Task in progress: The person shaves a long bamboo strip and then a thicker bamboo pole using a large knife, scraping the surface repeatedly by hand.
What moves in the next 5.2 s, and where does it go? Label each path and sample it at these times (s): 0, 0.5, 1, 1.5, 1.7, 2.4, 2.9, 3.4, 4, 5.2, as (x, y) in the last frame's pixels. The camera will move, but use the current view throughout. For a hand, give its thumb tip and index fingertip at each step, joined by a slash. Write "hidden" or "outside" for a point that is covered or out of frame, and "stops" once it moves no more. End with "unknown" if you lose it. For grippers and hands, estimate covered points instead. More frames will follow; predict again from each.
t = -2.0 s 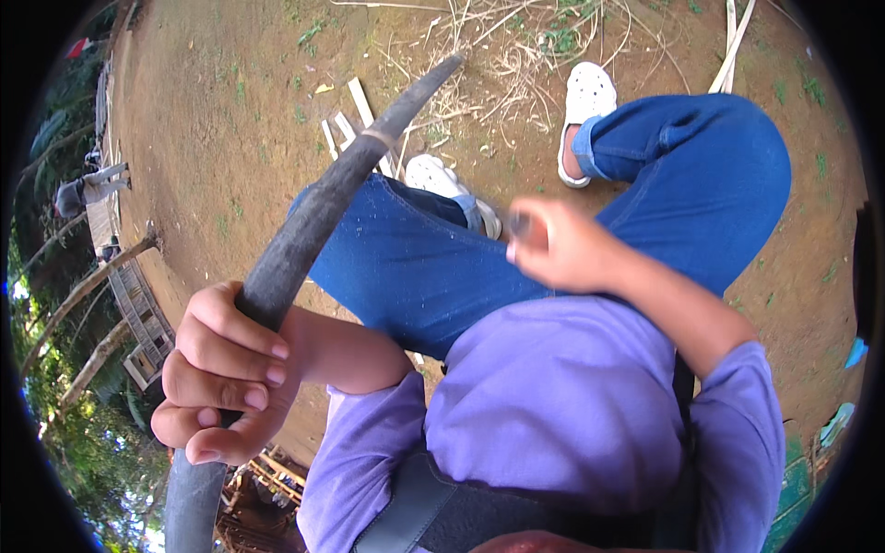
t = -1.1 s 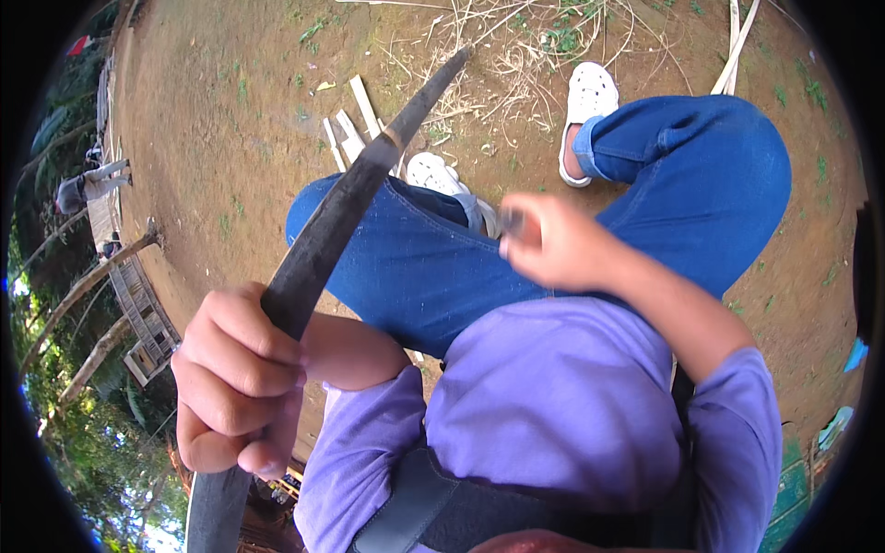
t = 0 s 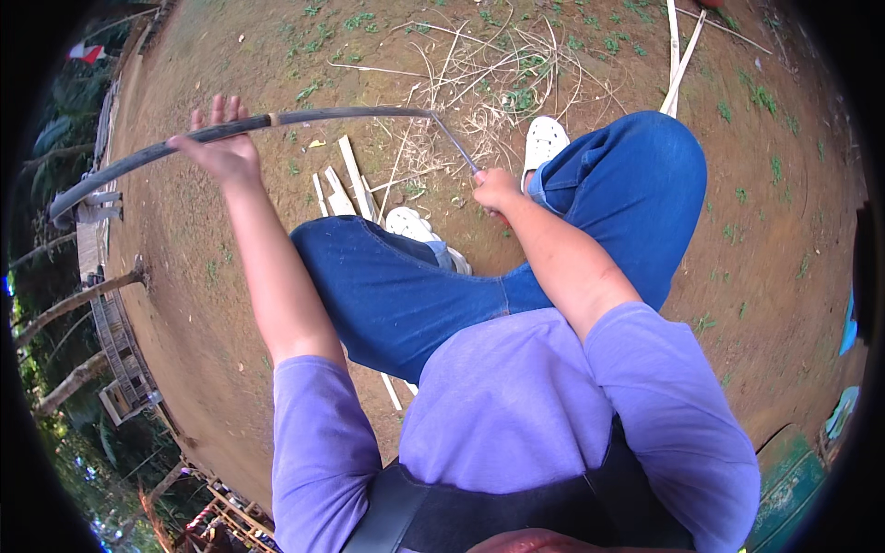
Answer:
long dark bamboo strip: (235, 127) (232, 172) (233, 179) (235, 173) (233, 179) (234, 177) stops
large knife with reddish wooden handle: (465, 153) (466, 174) (458, 171) (468, 173) (434, 172) (467, 175) stops
left hand: (166, 154)/(197, 114) (174, 195)/(211, 160) (178, 203)/(209, 174) (175, 198)/(209, 168) (173, 201)/(206, 172) (175, 200)/(209, 168) (180, 204)/(210, 181) (183, 202)/(211, 180) (183, 204)/(211, 183) (191, 195)/(210, 183)
right hand: (479, 186)/(482, 193) (457, 184)/(468, 201) (459, 181)/(465, 207) (470, 184)/(477, 210) (443, 184)/(461, 207) (466, 183)/(473, 208) (462, 188)/(475, 215) (461, 186)/(473, 211) (466, 182)/(477, 208) (460, 188)/(475, 209)

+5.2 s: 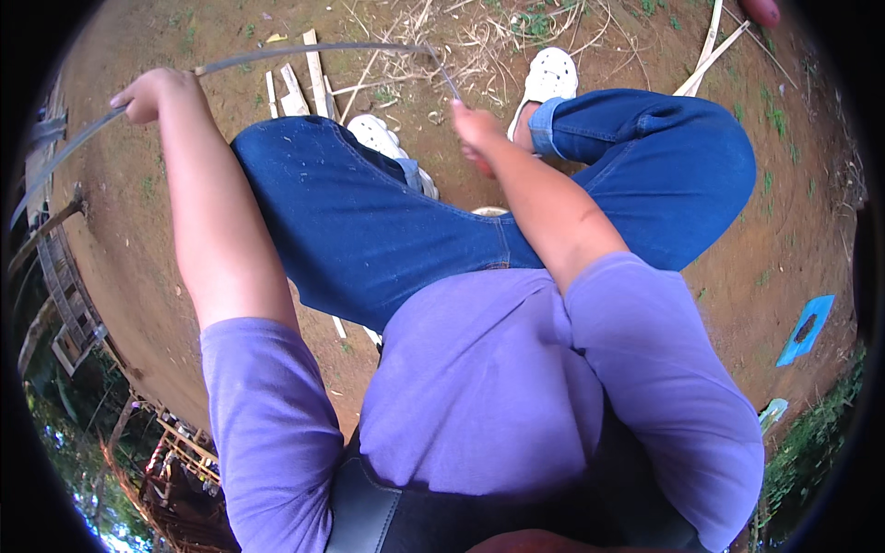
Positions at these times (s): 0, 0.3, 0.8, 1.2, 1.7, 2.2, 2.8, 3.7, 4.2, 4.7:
long dark bamboo strip: (177, 77) (177, 75) (178, 67) (178, 68) (176, 65) (177, 69) (179, 60) (170, 35) (172, 20) outside
large knife with reddish wooden handle: (452, 90) (396, 80) (392, 85) (388, 81) (401, 81) (422, 78) (468, 88) (425, 21) hidden hidden
left hand: (115, 107)/(141, 87) (118, 106)/(143, 88) (121, 97)/(143, 84) (120, 95)/(142, 82) (121, 87)/(144, 73) (118, 90)/(137, 79) (117, 69)/(141, 55) (104, 76)/(163, 4) (120, 51)/outside unknown
right hand: (447, 103)/(459, 129) (410, 101)/(423, 122) (417, 101)/(435, 124) (399, 104)/(422, 125) (419, 100)/(432, 114) (439, 96)/(447, 123) (473, 102)/(479, 125) (420, 37)/(423, 50) unknown

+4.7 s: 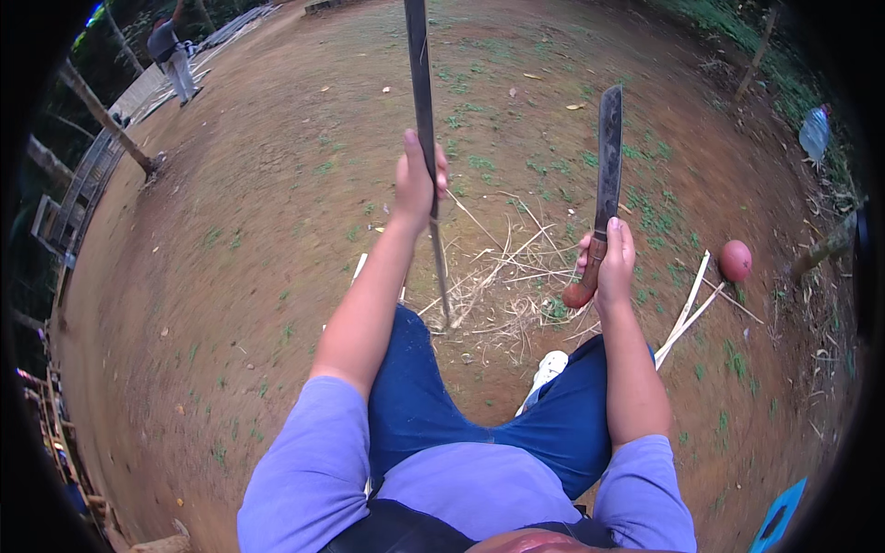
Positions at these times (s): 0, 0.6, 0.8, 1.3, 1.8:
long dark bamboo strip: (430, 173) (454, 190) (467, 195) (470, 208) (466, 201)
large knife with reddish wooden handle: (607, 196) (672, 186) (590, 202) (552, 210) (673, 193)
left hand: (408, 131)/(438, 162) (508, 185)/(473, 184) (513, 194)/(491, 189) (511, 207)/(496, 206) (496, 205)/(474, 211)
right hand: (617, 219)/(602, 228) (650, 233)/(660, 219) (585, 247)/(605, 240) (560, 240)/(582, 229) (654, 210)/(648, 226)

